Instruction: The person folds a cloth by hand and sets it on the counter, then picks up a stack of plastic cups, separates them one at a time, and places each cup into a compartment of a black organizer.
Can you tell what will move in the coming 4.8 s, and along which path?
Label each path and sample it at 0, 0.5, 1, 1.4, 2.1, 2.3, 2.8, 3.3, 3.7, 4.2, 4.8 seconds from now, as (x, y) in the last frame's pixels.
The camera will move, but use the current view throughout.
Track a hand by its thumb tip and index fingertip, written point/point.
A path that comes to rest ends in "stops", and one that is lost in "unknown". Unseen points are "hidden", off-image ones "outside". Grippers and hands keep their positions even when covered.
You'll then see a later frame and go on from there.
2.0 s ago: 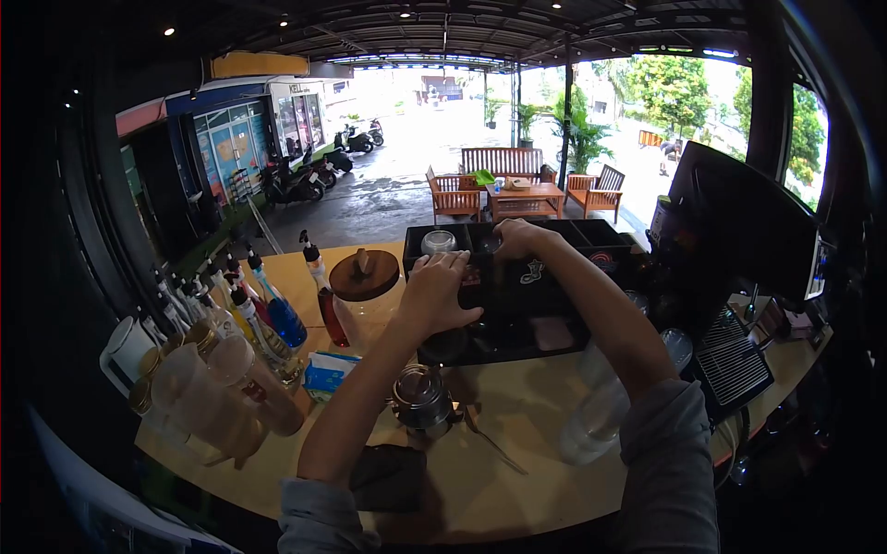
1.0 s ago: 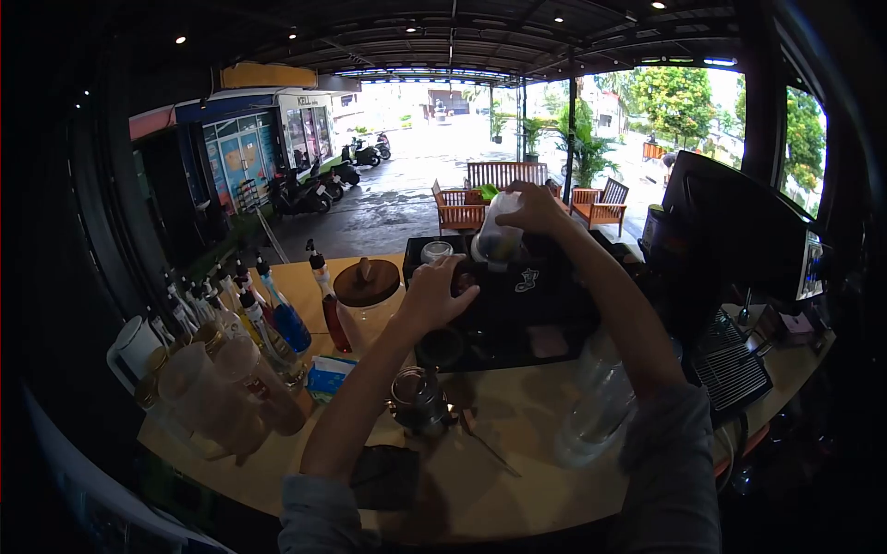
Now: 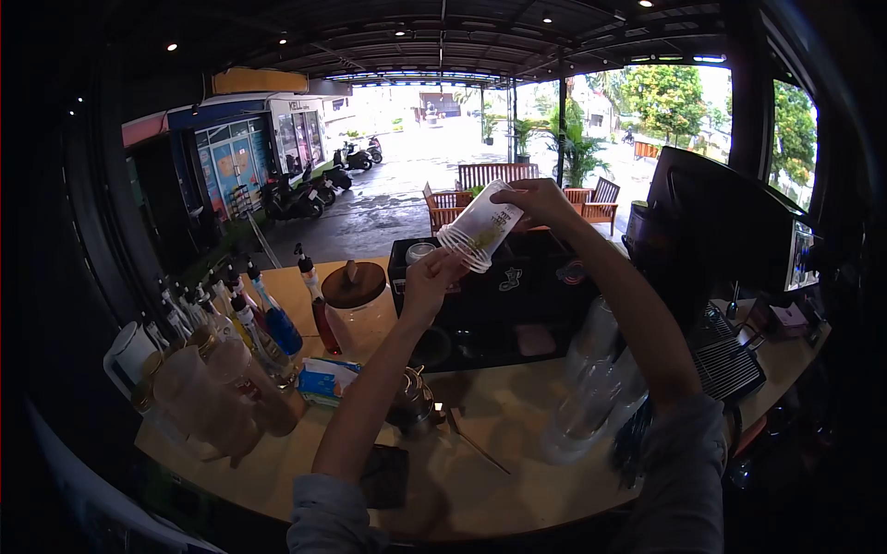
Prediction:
stack of clear plastic cups with yellow logo: (481, 224) (489, 209) (476, 228) (468, 253) (474, 264) stops
left hand: (457, 252)/(461, 245) (444, 254)/(441, 243) (447, 277)/(439, 262) (451, 282)/(440, 263) (502, 318)/(496, 285) (555, 384)/(554, 351) (588, 450)/(559, 389) (586, 447)/(567, 394) (582, 450)/(567, 396) (586, 452)/(570, 397) (545, 448)/(501, 343)
right hand: (494, 196)/(504, 192) (491, 192)/(507, 170) (466, 219)/(469, 186) (468, 264)/(474, 244) (495, 261)/(508, 258) (562, 305)/(574, 298) (594, 440)/(618, 388) (573, 446)/(601, 373) (572, 452)/(606, 376) (571, 444)/(608, 375) (610, 435)/(634, 356)

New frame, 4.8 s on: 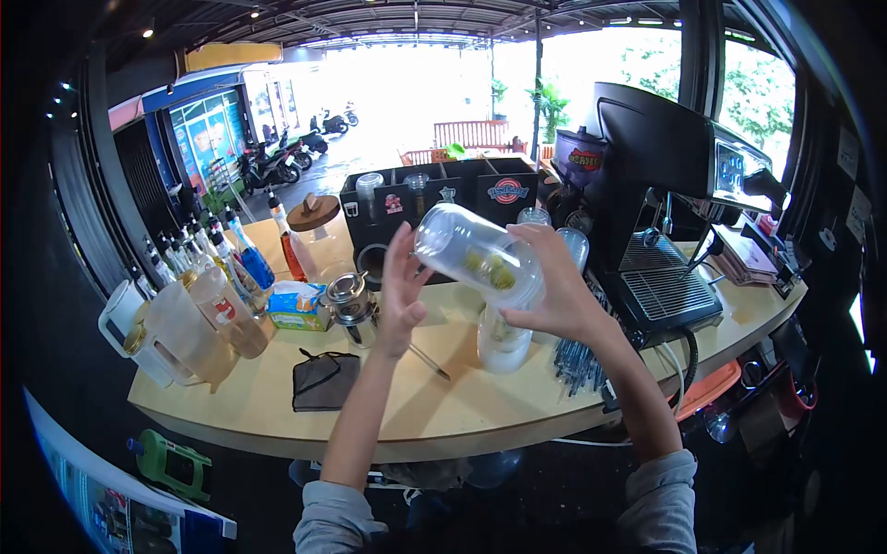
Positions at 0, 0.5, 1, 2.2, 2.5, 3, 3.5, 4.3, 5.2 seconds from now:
stack of clear plastic cups with yellow logo: (480, 258) (409, 296) (380, 286) (465, 161) (467, 178) (468, 186) stops
stack of plain clear plastic cups: (504, 330) (504, 330) (504, 330) (504, 330) (504, 330) (504, 330) (504, 330) (511, 313) (518, 263)
left hand: (436, 298)/(406, 220) (403, 325)/(369, 281) (364, 288)/(346, 261) (403, 214)/(392, 176) (403, 218)/(394, 176) (414, 211)/(407, 170) (502, 345)/(479, 280) (517, 360)/(497, 314) (517, 360)/(498, 313)
right hand: (510, 303)/(517, 222) (461, 308)/(443, 293) (420, 328)/(417, 302) (461, 164)/(455, 135) (461, 184)/(455, 163) (466, 178)/(463, 156) (520, 280)/(535, 249) (496, 357)/(517, 303) (506, 319)/(528, 264)

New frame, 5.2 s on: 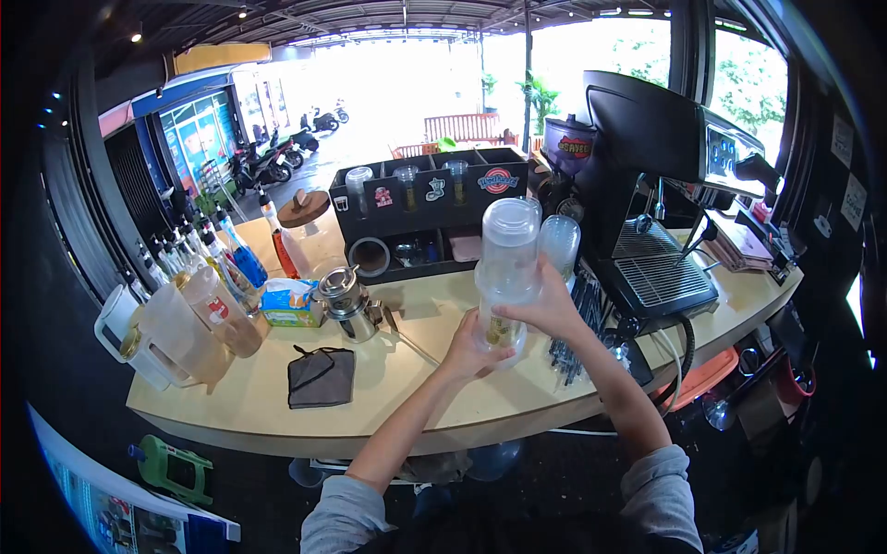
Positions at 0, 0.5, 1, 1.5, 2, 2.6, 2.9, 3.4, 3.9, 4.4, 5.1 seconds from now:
stack of plain clear plastic cups: (509, 251) (452, 267) (380, 264) (344, 177) (361, 164) (367, 185) (361, 180) stops
left hand: (511, 350)/(491, 302) (438, 279)/(403, 222) (377, 277)/(347, 239) (351, 194)/(317, 152) (340, 205)/(334, 182) (339, 205)/(333, 182) (342, 206)/(336, 182) (450, 286)/(445, 263) (507, 363)/(484, 306) stops
right hand: (498, 307)/(519, 252) (485, 314)/(490, 223) (427, 285)/(418, 268) (334, 180)/(335, 131) (339, 155)/(340, 129) (349, 185)/(351, 159) (350, 179)/(349, 161) (453, 234)/(460, 223) (493, 361)/(525, 296) (490, 357)/(519, 289) (496, 356)/(516, 300)

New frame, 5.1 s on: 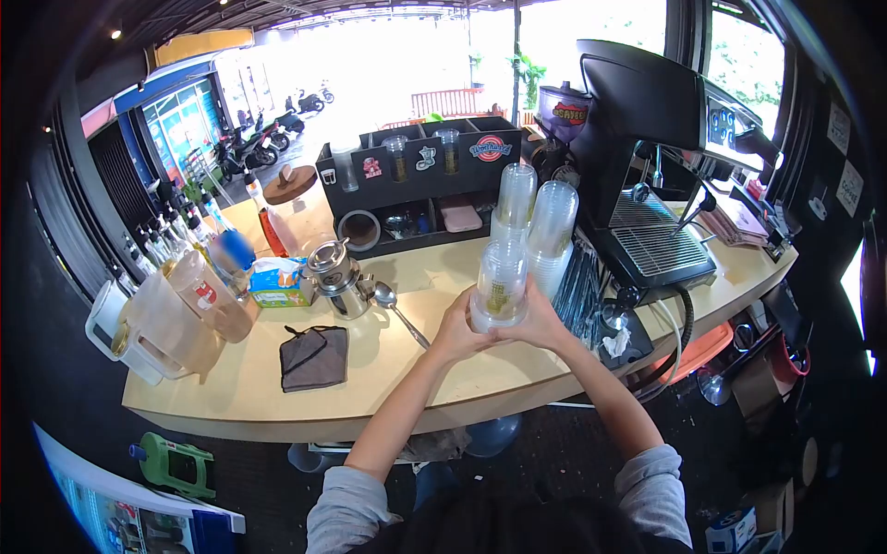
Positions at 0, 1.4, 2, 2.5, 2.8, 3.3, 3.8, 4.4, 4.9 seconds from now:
stack of clear plastic cups with yellow logo: (500, 284) (496, 213) (405, 250) (400, 255) (366, 236) (386, 104) (390, 125) (394, 142) (393, 143)
left hand: (504, 332)/(484, 281) (484, 293)/(441, 228) (377, 251)/(376, 233) (383, 267)/(373, 241) (374, 245)/(330, 203) (366, 159)/(343, 119) (373, 170)/(367, 141) stops
right hand: (495, 327)/(513, 269) (505, 275)/(525, 210) (459, 262)/(447, 248) (454, 273)/(438, 260) (431, 257)/(443, 211) (387, 107)/(394, 63) (382, 128)/(379, 103) (392, 148)/(386, 130) (388, 148)/(390, 128)

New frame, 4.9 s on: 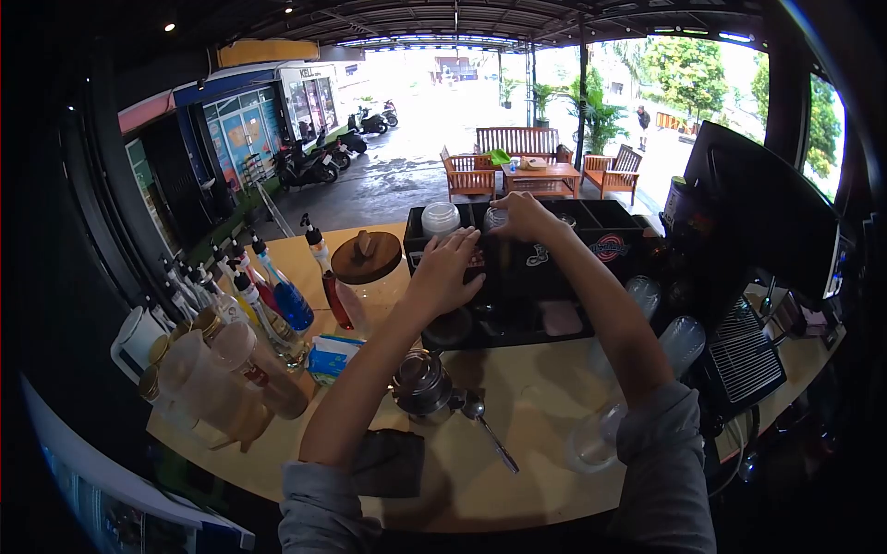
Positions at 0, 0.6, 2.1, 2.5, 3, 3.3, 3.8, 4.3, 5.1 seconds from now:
stack of clear plastic cups with yellow logo: (597, 436) (597, 436) (602, 411) (634, 380) (614, 450) (579, 439) (551, 423) (556, 430) (549, 438)
left hand: (481, 273)/(476, 227) (565, 412)/(558, 379) (587, 461)/(575, 411) (596, 464)/(579, 412) (609, 486)/(586, 391) (563, 454)/(542, 394) (525, 442)/(502, 384) (528, 437)/(513, 391) (535, 460)/(507, 415)
right hand: (492, 230)/(493, 202) (588, 339)/(596, 334) (585, 454)/(616, 397) (608, 438)/(649, 366) (641, 472)/(660, 408) (637, 475)/(631, 443) (650, 423)/(650, 411) (628, 456)/(619, 427) (615, 454)/(620, 437)

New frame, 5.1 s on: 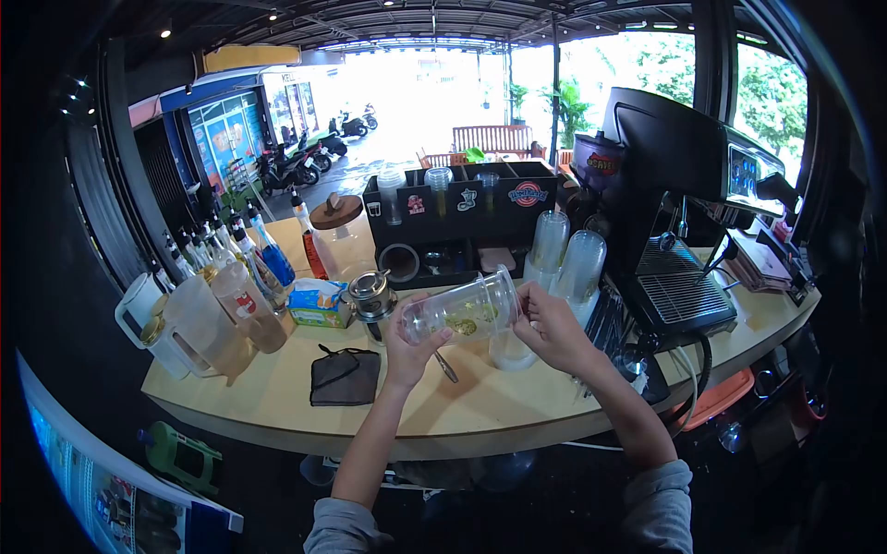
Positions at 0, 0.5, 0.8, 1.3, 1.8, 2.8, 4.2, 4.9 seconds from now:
stack of clear plastic cups with yellow logo: (459, 310) (447, 306) (441, 312) (411, 286) (332, 235) (334, 225) (433, 228) (480, 139)
single clear plastic cup: hidden (492, 284) (510, 288) (500, 268) (387, 146) (388, 182) stops
left hand: (448, 328)/(425, 293) (432, 319)/(416, 292) (423, 321)/(417, 294) (390, 301)/(375, 272) (321, 248)/(301, 226) (323, 235)/(307, 216) (420, 221)/(427, 216) (475, 176)/(441, 139)
right hand: (514, 321)/(516, 305) (531, 303)/(522, 282) (538, 304)/(528, 262) (507, 290)/(514, 240) (380, 147)/(391, 105) (386, 182)/(386, 156) (462, 236)/(457, 235) (474, 140)/(484, 100)

